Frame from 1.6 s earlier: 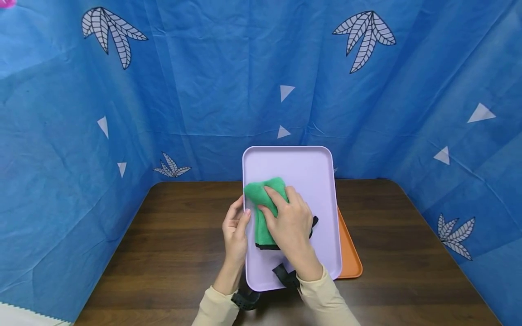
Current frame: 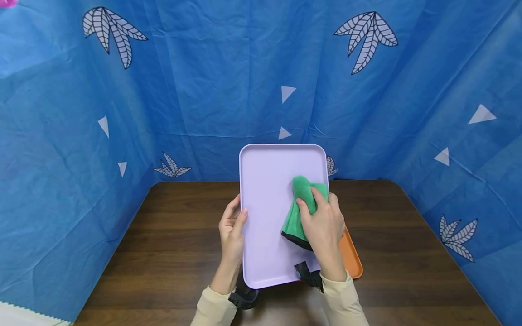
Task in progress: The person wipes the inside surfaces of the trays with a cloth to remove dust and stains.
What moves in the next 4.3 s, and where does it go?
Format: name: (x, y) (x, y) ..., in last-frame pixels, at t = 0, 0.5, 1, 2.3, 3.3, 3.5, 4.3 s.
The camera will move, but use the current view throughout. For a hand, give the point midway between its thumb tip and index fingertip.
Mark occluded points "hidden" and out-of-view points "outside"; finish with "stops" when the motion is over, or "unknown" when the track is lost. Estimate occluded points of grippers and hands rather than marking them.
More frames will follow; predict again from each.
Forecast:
green cleaning cloth: (307, 214) (293, 216) (272, 223) (288, 223) (308, 223) (299, 225) (267, 235)
right hand: (304, 194) (286, 197) (260, 204) (278, 205) (304, 205) (295, 207) (256, 217)

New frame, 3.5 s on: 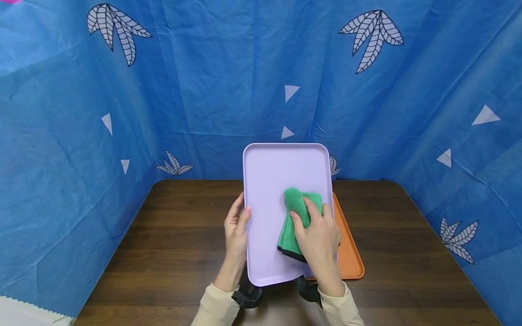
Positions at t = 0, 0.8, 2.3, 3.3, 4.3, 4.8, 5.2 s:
green cleaning cloth: (302, 225) (270, 234) (302, 232) (315, 231) (309, 231) (287, 237) (264, 247)
left hand: (246, 200) (246, 200) (239, 199) (234, 196) unknown
right hand: (298, 206) (259, 216) (294, 215) (310, 212) (301, 212) (275, 221) (248, 234)

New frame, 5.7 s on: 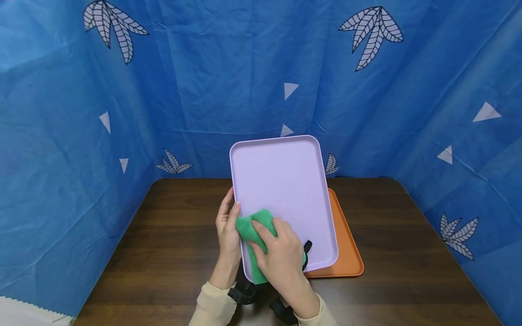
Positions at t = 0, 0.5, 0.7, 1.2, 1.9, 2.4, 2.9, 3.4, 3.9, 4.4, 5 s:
green cleaning cloth: (266, 245) (277, 240) (290, 237) (316, 235) (306, 239) (286, 247) (266, 259) (270, 257) (283, 251) (314, 240) (304, 244)
right hand: (249, 234) (263, 227) (277, 222) (312, 216) (300, 222) (275, 232) (250, 247) (255, 246) (270, 238) (308, 223) (303, 226)

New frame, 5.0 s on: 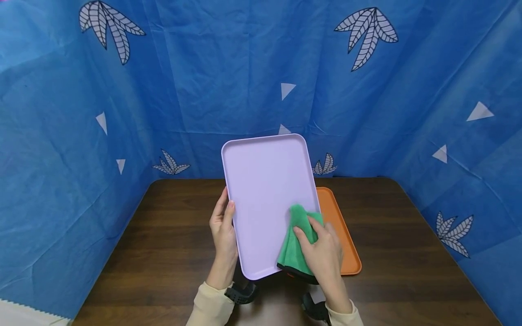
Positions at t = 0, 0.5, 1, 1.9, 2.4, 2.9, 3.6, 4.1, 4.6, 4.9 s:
green cleaning cloth: (302, 243) (282, 253) (267, 263) (274, 263) (299, 252) (314, 249) (289, 261) (268, 280) (268, 284) (270, 284)
right hand: (301, 225) (276, 237) (254, 250) (260, 252) (288, 239) (310, 231) (285, 243) (254, 263) (253, 269) (255, 270)

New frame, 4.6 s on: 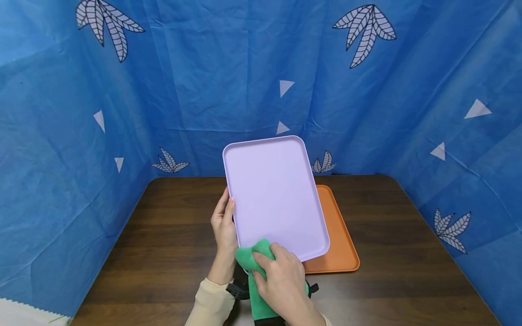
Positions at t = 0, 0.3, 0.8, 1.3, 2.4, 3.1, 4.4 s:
lavender plastic tray: (276, 203) (278, 203) (278, 199) (276, 198) (273, 201) (240, 215) (235, 236)
green cleaning cloth: (267, 281) (269, 281) (274, 278) (290, 268) (341, 243) (400, 234) (376, 238)
left hand: (228, 192) (230, 194) (229, 193) (227, 193) (227, 194) (195, 199) (198, 224)
right hand: (252, 266) (254, 267) (263, 263) (280, 255) (340, 227) (400, 218) (372, 229)

